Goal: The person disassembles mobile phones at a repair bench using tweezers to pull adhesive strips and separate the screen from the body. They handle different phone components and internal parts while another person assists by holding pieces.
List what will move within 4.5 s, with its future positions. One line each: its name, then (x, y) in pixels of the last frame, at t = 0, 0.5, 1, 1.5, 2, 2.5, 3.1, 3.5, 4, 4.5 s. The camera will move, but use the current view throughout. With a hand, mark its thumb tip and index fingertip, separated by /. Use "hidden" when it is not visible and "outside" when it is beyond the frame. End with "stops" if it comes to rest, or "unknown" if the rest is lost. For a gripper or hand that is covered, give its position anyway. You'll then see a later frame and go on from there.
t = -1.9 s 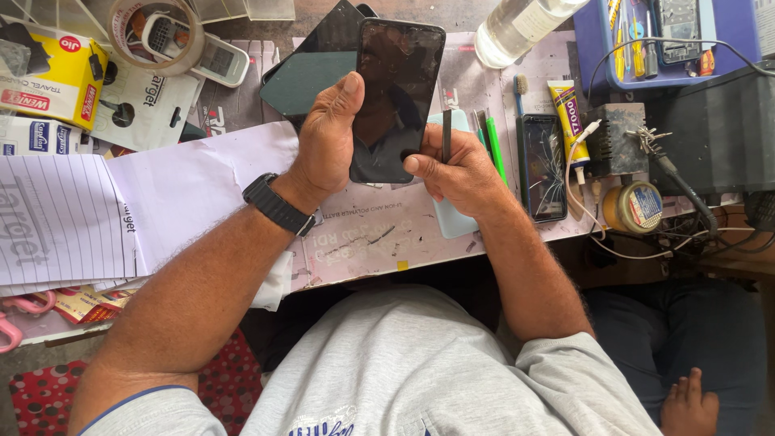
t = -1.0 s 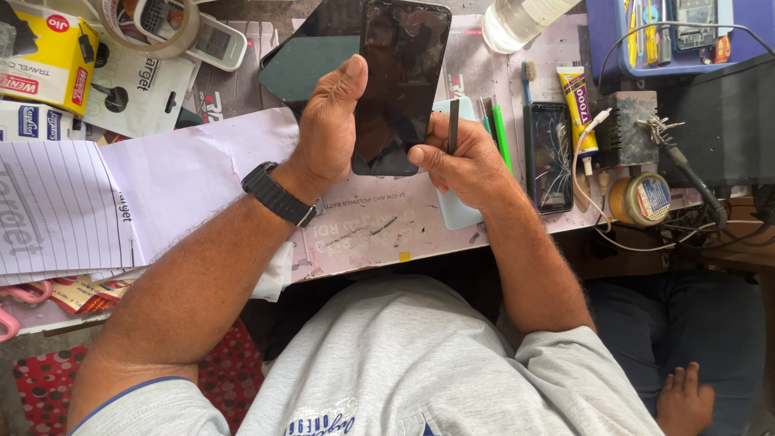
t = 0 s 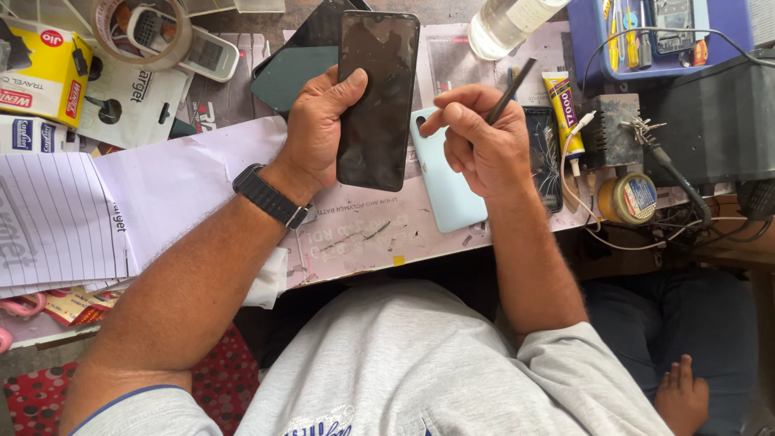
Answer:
black smartphone with cracked screen and no back cover: (377, 101) (378, 106) (387, 132) (390, 134) (391, 137) (392, 140) (391, 135) (390, 132) (391, 123) (387, 122)
metal tweezers: (504, 101) (489, 121) (502, 89) (506, 83) (503, 85) (504, 80) (496, 81) (497, 79) (484, 86) (472, 92)
left hand: (359, 72)/(382, 72) (359, 76)/(383, 75) (377, 93)/(403, 83) (383, 98)/(406, 85) (383, 99)/(407, 86) (386, 103)/(409, 88) (370, 93)/(407, 85) (365, 99)/(401, 82) (379, 119)/(395, 76) (385, 114)/(399, 92)
right hand: (462, 101)/(443, 105) (498, 76)/(470, 78) (435, 104)/(438, 44) (439, 108)/(436, 56) (438, 115)/(432, 58) (434, 116)/(433, 66) (437, 115)/(431, 67) (441, 116)/(429, 63) (431, 103)/(424, 62) (428, 101)/(426, 96)

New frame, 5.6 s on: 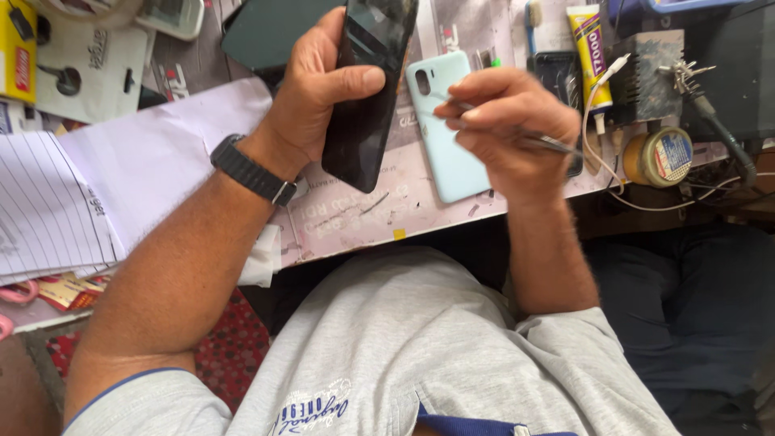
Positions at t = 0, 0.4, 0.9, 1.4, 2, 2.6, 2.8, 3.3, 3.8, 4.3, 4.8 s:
metal tweezers: (515, 130) (493, 112) (496, 115) (494, 115) (493, 116) (490, 115) (490, 117) (489, 117) (487, 116) (487, 115) (493, 111)
right hand: (460, 134)/(472, 111) (454, 117)/(480, 98) (447, 118)/(470, 103) (446, 118)/(469, 103) (445, 117)/(468, 104) (445, 117)/(467, 105) (444, 116)/(467, 104) (445, 116)/(466, 105) (445, 117)/(466, 105) (444, 117)/(466, 104) (443, 110)/(469, 96)

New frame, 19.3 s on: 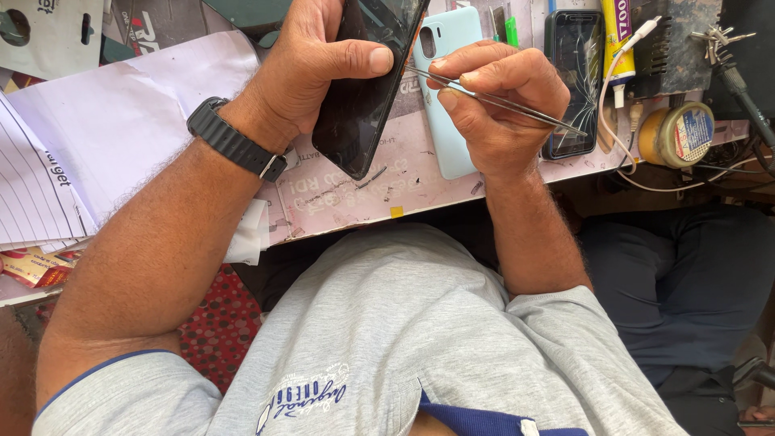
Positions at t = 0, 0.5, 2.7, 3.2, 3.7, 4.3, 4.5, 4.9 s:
black smartphone with cracked screen and no back cover: (371, 67) (370, 67) (397, 100) (419, 100) (358, 132) (294, 69) (313, 45) (326, 28)
metal tweezers: (496, 101) (495, 102) hidden hidden hidden outside stops
right hand: (442, 91)/(472, 80) (442, 92)/(474, 81) (437, 76)/(436, 74) (457, 72)/(460, 78) (395, 114)/(392, 124) (387, 45)/(383, 44) (383, 32)/(373, 38) (340, 113)/(353, 64)

